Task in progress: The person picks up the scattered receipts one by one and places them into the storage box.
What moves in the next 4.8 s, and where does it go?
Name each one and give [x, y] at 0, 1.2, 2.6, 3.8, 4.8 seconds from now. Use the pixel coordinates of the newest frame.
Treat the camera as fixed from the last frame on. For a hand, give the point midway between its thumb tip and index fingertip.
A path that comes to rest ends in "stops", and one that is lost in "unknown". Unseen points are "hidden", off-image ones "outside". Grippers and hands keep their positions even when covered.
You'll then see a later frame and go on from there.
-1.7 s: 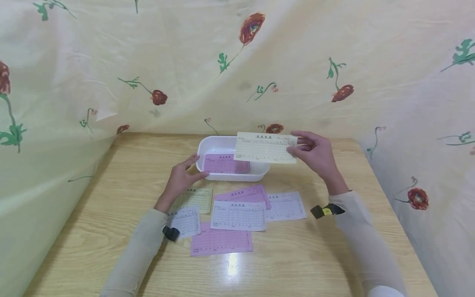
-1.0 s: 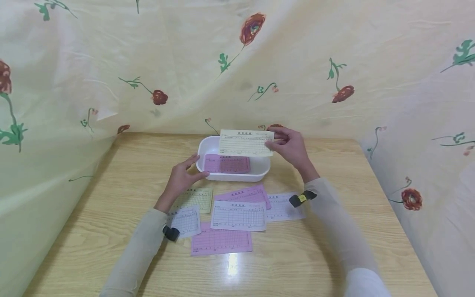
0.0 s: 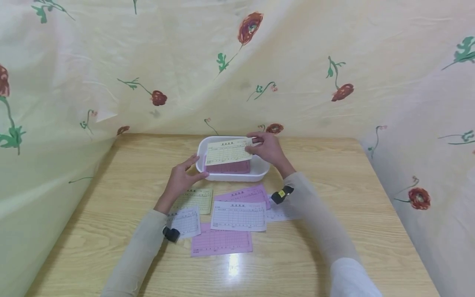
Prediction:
yellow receipt: [229, 152] [225, 161] stops
right hand: [254, 143] [246, 148] [282, 149] [303, 186] [306, 193]

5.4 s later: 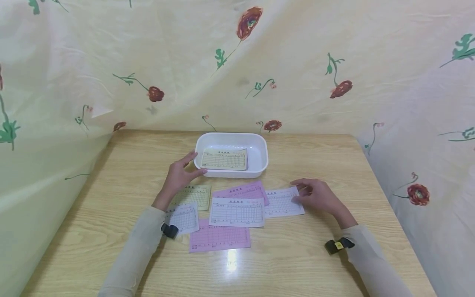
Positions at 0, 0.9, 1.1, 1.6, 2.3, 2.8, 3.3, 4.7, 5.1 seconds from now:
white receipt: [283, 202] [285, 200] [286, 199] [288, 195] [297, 184] [297, 176] [291, 157] [246, 137] [235, 141]
right hand: [301, 192] [303, 190] [305, 188] [310, 184] [325, 175] [329, 168] [325, 149] [274, 130] [262, 132]

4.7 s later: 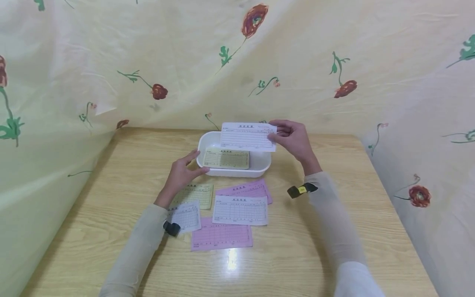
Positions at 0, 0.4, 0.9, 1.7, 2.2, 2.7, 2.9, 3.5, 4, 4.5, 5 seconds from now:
white receipt: [249, 137] [238, 140] [229, 150] [227, 157] [228, 162] stops
right hand: [277, 130] [265, 132] [253, 140] [246, 145] [254, 140] [267, 143] [273, 147] [282, 166] [281, 186] [279, 197] [276, 203]

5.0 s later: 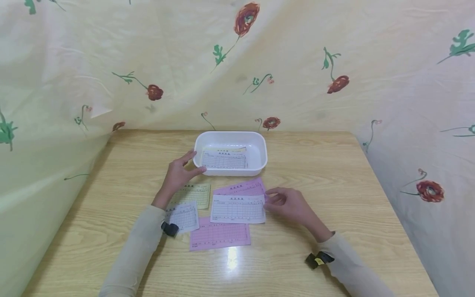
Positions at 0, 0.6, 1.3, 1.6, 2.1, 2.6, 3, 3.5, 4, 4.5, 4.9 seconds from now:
white receipt: [237, 209] [237, 209] [237, 208] [239, 209] [239, 209] [239, 205] [244, 205] [247, 200] [251, 185] [252, 168] [248, 159]
right hand: [273, 201] [270, 201] [268, 199] [269, 199] [270, 196] [270, 193] [277, 193] [281, 188] [286, 175] [289, 158] [285, 151]

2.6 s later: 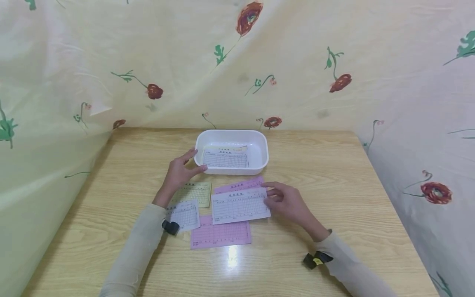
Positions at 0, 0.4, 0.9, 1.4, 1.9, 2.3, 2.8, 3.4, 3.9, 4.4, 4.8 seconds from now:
white receipt: [240, 205] [246, 206] [248, 201] [252, 187] [253, 170] [250, 161] [246, 149] [237, 141] [229, 141] [226, 147] [226, 150]
right hand: [271, 194] [278, 194] [282, 190] [287, 177] [290, 161] [286, 153] [280, 141] [268, 132] [257, 131] [251, 136] [251, 137]

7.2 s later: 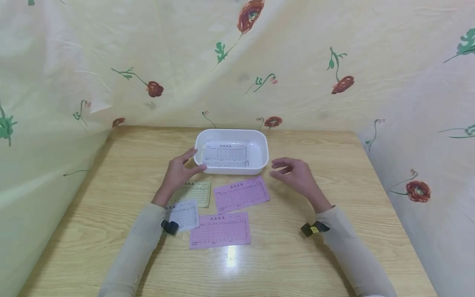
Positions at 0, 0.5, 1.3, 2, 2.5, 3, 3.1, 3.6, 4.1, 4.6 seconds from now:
pink receipt: [241, 195] [241, 195] [241, 194] [240, 195] [240, 195] [243, 194] [243, 194] [244, 192] [246, 183] [245, 173]
right hand: [279, 169] [274, 177] [270, 183] [266, 186] [267, 184] [269, 184] [270, 183] [273, 182] [278, 175] [278, 166]

